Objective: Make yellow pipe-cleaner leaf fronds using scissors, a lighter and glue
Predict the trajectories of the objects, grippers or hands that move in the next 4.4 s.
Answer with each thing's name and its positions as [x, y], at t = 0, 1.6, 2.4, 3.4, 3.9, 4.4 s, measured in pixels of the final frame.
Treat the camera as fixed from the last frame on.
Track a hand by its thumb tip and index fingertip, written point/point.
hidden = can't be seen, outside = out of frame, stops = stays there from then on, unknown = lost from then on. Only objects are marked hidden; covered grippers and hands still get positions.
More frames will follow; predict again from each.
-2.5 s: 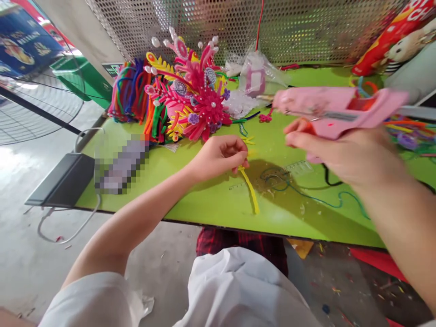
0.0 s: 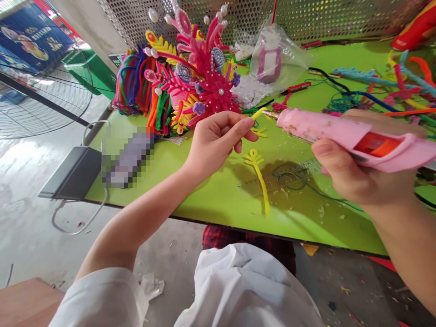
pink hot glue gun: [344, 136] [331, 141] [322, 132] stops
yellow pipe-cleaner leaf frond: [259, 174] [259, 174] [270, 163] [265, 144] [263, 146] [266, 151]
short yellow pipe-cleaner piece: [259, 113] [262, 131] [266, 150] [273, 146] [273, 147] hidden
left hand: [255, 116]/[251, 130] [255, 135]/[253, 136] [254, 152]/[255, 154] [258, 157]/[257, 159] [259, 157]/[256, 162] [265, 138]/[256, 136]
right hand: [310, 142]/[329, 166] [336, 134]/[365, 161] [276, 167]/[278, 168] [279, 149]/[279, 151] [274, 156]/[279, 154] [276, 155]/[284, 158]

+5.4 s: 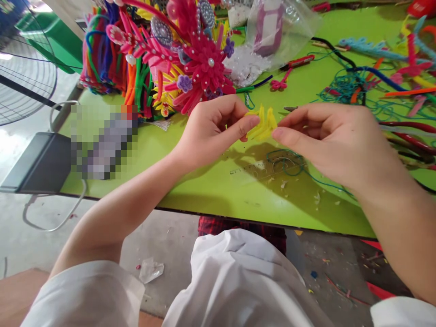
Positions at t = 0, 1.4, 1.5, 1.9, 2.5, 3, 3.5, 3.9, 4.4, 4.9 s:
yellow pipe-cleaner leaf frond: [263, 125] [264, 104] [257, 109] [264, 126] [264, 116] [273, 111] [281, 112] [260, 137] [253, 153] [254, 156]
left hand: [257, 118]/[241, 131] [277, 120]/[263, 122] [285, 127]/[270, 127] [277, 143]/[273, 139] [285, 135]/[265, 137] [279, 122]/[251, 133] [277, 138]/[254, 140] [265, 125]/[263, 121] [251, 146]/[259, 146] [251, 164]/[267, 153]
right hand: [273, 129]/[277, 128] [274, 122]/[279, 134] [269, 126]/[276, 138] [277, 123]/[274, 114] [266, 143]/[272, 131] [271, 126]/[273, 130] [273, 123]/[282, 130] [256, 151]/[267, 151] [253, 161]/[260, 159] [255, 166]/[266, 165]

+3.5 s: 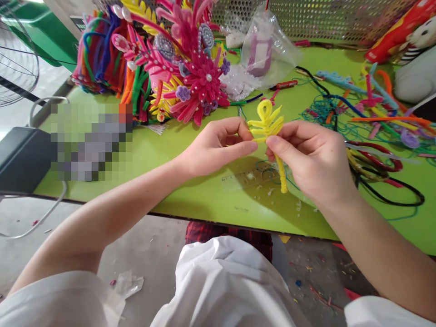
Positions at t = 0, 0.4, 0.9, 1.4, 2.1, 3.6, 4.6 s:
pink hot glue gun: [308, 136] [308, 136] [308, 136] [308, 136] [308, 136] [310, 139] [356, 111]
yellow pipe-cleaner leaf frond: [268, 129] [250, 148] [243, 162] [244, 165] [244, 172] [241, 156] [241, 156]
left hand: [264, 150]/[245, 151] [255, 139]/[253, 134] [242, 155]/[249, 156] [241, 172]/[256, 163] [245, 173]/[249, 169] [223, 125]/[227, 122] [252, 128]/[254, 129]
right hand: [262, 137]/[269, 143] [247, 161]/[256, 161] [243, 170]/[250, 168] [245, 174]/[255, 174] [243, 176]/[258, 178] [297, 150]/[315, 165] [333, 113]/[329, 125]

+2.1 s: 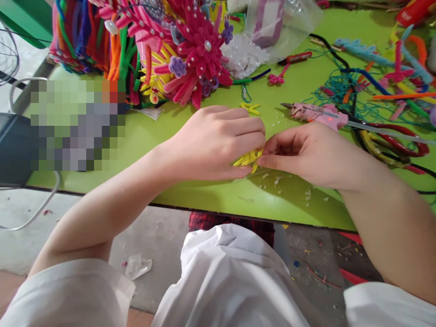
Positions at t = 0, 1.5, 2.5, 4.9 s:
pink hot glue gun: [326, 116] [325, 120] [393, 80] hidden
yellow pipe-cleaner leaf frond: [250, 159] [247, 140] stops
short yellow pipe-cleaner piece: [254, 109] [254, 109] hidden [264, 108]
left hand: [251, 160]/[256, 155] [225, 106]/[230, 103] [259, 109]/[260, 110] [261, 108]/[259, 116]
right hand: [249, 164]/[265, 166] [309, 134]/[328, 150] [362, 85]/[353, 101] unknown

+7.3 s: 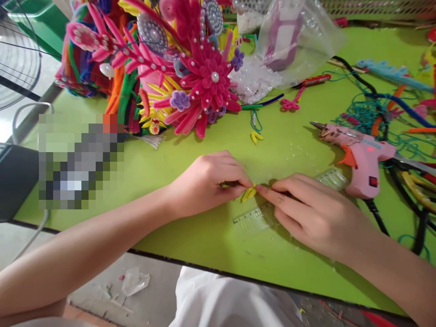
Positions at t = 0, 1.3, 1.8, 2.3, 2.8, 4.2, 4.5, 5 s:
yellow pipe-cleaner leaf frond: [248, 193] [252, 183] [255, 188] [251, 199] [265, 213] [287, 201] [284, 197] [290, 194]
left hand: [245, 184]/[248, 190] [243, 201]/[252, 196] [242, 193]/[249, 187] [251, 187]/[247, 186] [282, 199]/[280, 197] [293, 197]/[277, 197] [296, 182]/[268, 192] [292, 204]/[277, 193]
right hand: [275, 197]/[260, 188] [272, 201]/[266, 203] [271, 199]/[263, 198] [275, 183]/[270, 182] [307, 191]/[294, 190] [292, 191]/[299, 209] [285, 192]/[291, 194] [284, 184]/[283, 179]

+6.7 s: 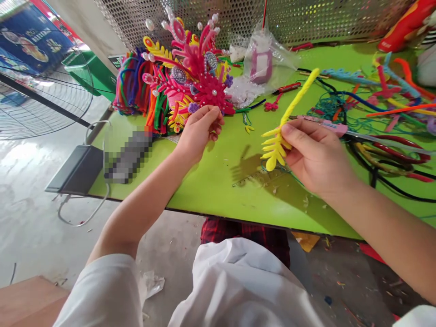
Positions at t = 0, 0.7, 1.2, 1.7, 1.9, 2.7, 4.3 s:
yellow pipe-cleaner leaf frond: [279, 136] [265, 146] [280, 140] [253, 138] [251, 140] [240, 163] [240, 163]
short yellow pipe-cleaner piece: [249, 129] [249, 129] [249, 129] [249, 129] [249, 129] [249, 129] [285, 147]
left hand: [227, 110]/[223, 121] [267, 147]/[262, 143] [245, 136]/[240, 141] [254, 139]/[243, 149] [251, 146]/[240, 155] [241, 130]/[247, 121] [279, 148]/[281, 148]
right hand: [279, 128]/[279, 131] [267, 138]/[269, 138] [280, 131]/[283, 134] [257, 138]/[259, 139] [253, 145]/[254, 150] unknown

